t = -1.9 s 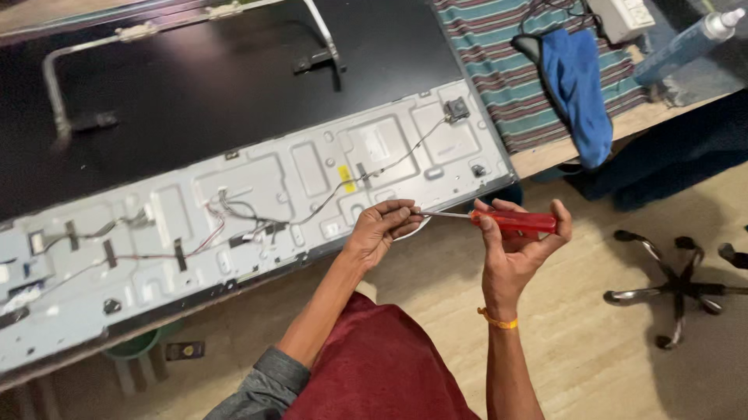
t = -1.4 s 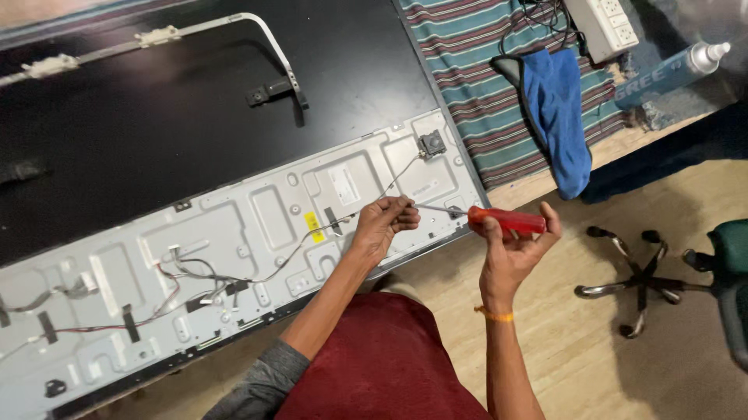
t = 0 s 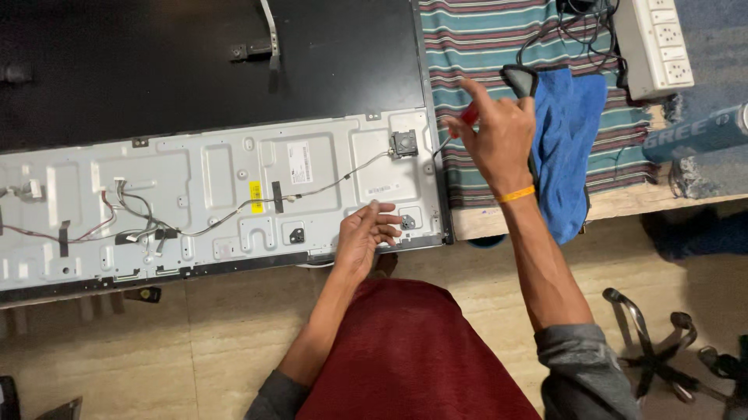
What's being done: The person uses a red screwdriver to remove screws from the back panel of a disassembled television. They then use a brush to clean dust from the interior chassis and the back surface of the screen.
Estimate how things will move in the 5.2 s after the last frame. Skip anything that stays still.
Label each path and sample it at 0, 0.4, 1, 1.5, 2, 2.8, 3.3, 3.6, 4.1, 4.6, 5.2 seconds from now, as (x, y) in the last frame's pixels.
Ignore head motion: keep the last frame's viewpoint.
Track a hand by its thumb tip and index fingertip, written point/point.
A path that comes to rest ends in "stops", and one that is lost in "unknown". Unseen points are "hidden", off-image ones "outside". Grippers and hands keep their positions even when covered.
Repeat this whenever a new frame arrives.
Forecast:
red-handled screwdriver: (464, 121) (459, 124) (460, 123) (501, 161) (516, 215) (525, 232) (504, 225) (492, 213) (490, 216) (495, 223) (488, 226)
left hand: (376, 203)/(393, 207) (382, 208)/(390, 201) (373, 206)/(384, 215) (385, 204)/(393, 204) (413, 202)/(423, 207) (404, 216)/(413, 206) (392, 204)/(406, 203) (398, 215)/(411, 204) (388, 205)/(402, 202) (393, 206)/(402, 198) (405, 206)/(412, 204)
right hand: (447, 119)/(465, 80) (448, 131)/(447, 83) (453, 119)/(459, 87) (505, 154)/(552, 135) (517, 213)/(561, 199) (518, 235)/(561, 215) (497, 230)/(524, 202) (478, 216)/(496, 178) (474, 215)/(495, 186) (488, 232)/(500, 201) (479, 228)/(498, 191)

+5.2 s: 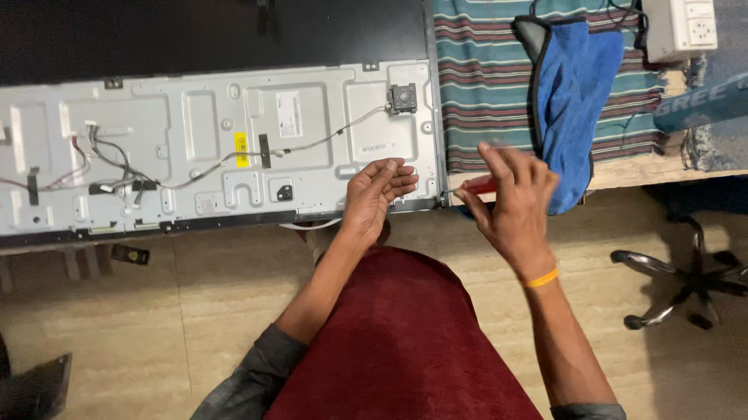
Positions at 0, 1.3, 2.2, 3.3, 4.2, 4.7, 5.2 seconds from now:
red-handled screwdriver: (476, 187) (481, 181) (407, 158) (486, 75) outside outside outside
left hand: (392, 163)/(401, 162) (392, 165)/(398, 161) (321, 150)/(338, 153) (396, 85)/(411, 91) (393, 106)/(409, 101) (393, 106)/(408, 102) (393, 106)/(408, 96)
right hand: (467, 189)/(490, 147) (463, 176)/(493, 148) (417, 154)/(455, 131) (485, 91)/(532, 47) outside outside outside

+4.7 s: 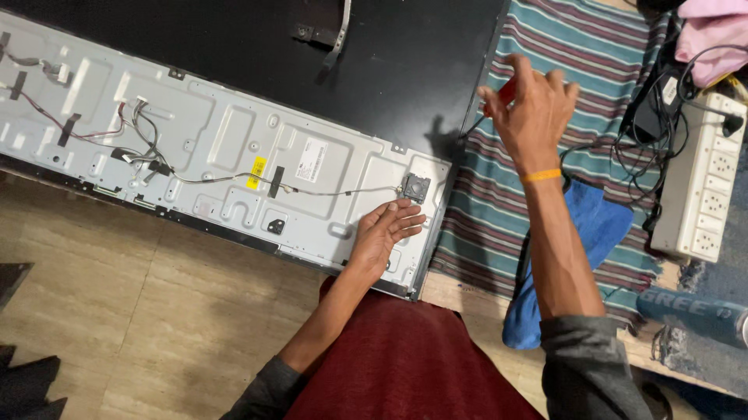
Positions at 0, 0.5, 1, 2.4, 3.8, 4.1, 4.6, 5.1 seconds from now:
red-handled screwdriver: (498, 100) (501, 107) (506, 95) (493, 215) (496, 210) (498, 188) (548, 29) (533, 11)
left hand: (394, 204)/(409, 203) (394, 203)/(411, 198) (391, 194)/(401, 221) (395, 188)/(403, 188) (405, 193)/(412, 194) (407, 176)/(414, 181) (376, 204)/(372, 197) (379, 207)/(377, 201)
right hand: (484, 87)/(513, 57) (489, 88)/(518, 58) (495, 91)/(522, 54) (503, 213)/(544, 199) (498, 218)/(544, 191) (498, 183)/(555, 163) (534, 21)/outside (532, 2)/outside

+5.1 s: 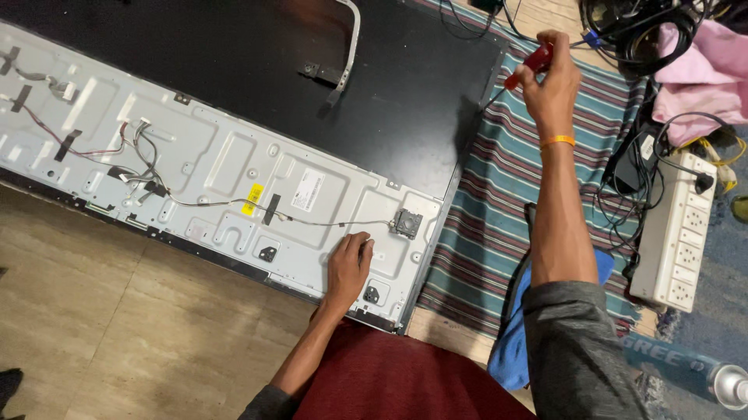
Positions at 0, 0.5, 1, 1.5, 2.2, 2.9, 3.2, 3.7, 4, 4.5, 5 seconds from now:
red-handled screwdriver: (521, 73) (512, 78) (514, 85) (514, 83) (511, 65) (157, 149) (67, 94) outside outside outside outside
left hand: (370, 243)/(368, 237) (370, 246)/(366, 241) (371, 247)/(368, 243) (372, 249)/(369, 243) (373, 248)/(370, 244) (167, 237)/(174, 234) (55, 214)/(70, 213) outside/(1, 116) outside outside outside
right hand: (520, 66)/(539, 37) (502, 72)/(523, 36) (505, 73)/(530, 40) (507, 74)/(536, 44) (506, 71)/(525, 39) (158, 148)/(169, 113) (64, 93)/(77, 54) outside outside outside outside

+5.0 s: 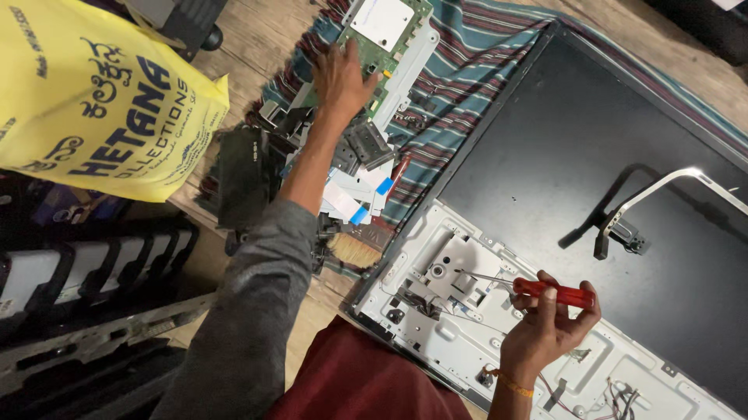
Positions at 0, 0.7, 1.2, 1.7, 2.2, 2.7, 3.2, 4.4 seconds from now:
green circuit board on metal plate: (372, 56) (358, 59) (333, 59) (333, 60) (336, 77) stops
small black plastic bracket: (368, 142) (368, 142) (368, 142) (368, 142) (368, 142) (368, 142) (370, 142) (389, 110)
left hand: (379, 79)/(353, 40) (379, 103)/(353, 36) (362, 91)/(332, 33) (358, 91)/(324, 38) (427, 182)/(413, 157) (428, 173)/(423, 155) (390, 172)/(381, 138) (396, 120)/(383, 115)
right hand: (552, 289)/(585, 284) (542, 285)/(573, 280) (543, 285)/(574, 280) (541, 281)/(570, 278) (539, 278)/(566, 274) (538, 275)/(566, 270) (541, 273)/(565, 271) (545, 276)/(570, 274)

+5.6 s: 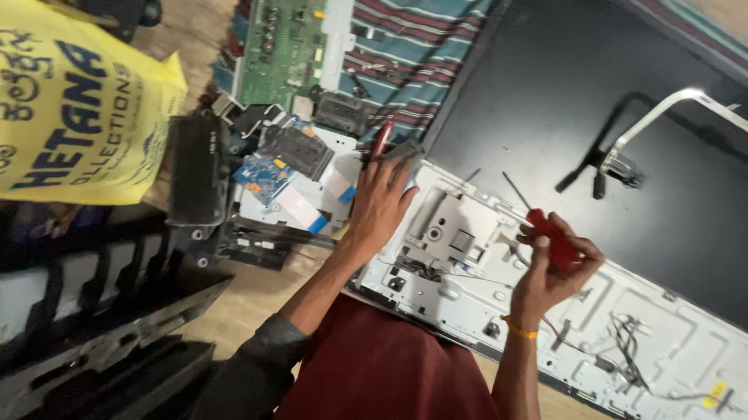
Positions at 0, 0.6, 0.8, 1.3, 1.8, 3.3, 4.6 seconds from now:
red-handled screwdriver: (545, 228) (610, 343) (623, 365) outside outside outside outside
small black plastic bracket: (403, 154) (411, 201) (411, 201) (411, 201) hidden hidden hidden
tiny dark screw: (473, 148) (515, 191) (527, 204) (553, 232) outside hidden hidden
left hand: (418, 192)/(407, 168) (488, 163)/(489, 164) (482, 161)/(485, 162) (519, 183)/(514, 196) (702, 414)/(702, 415) outside outside
right hand: (545, 235)/(571, 241) (618, 352)/(642, 353) (627, 376)/(649, 375) outside outside outside outside

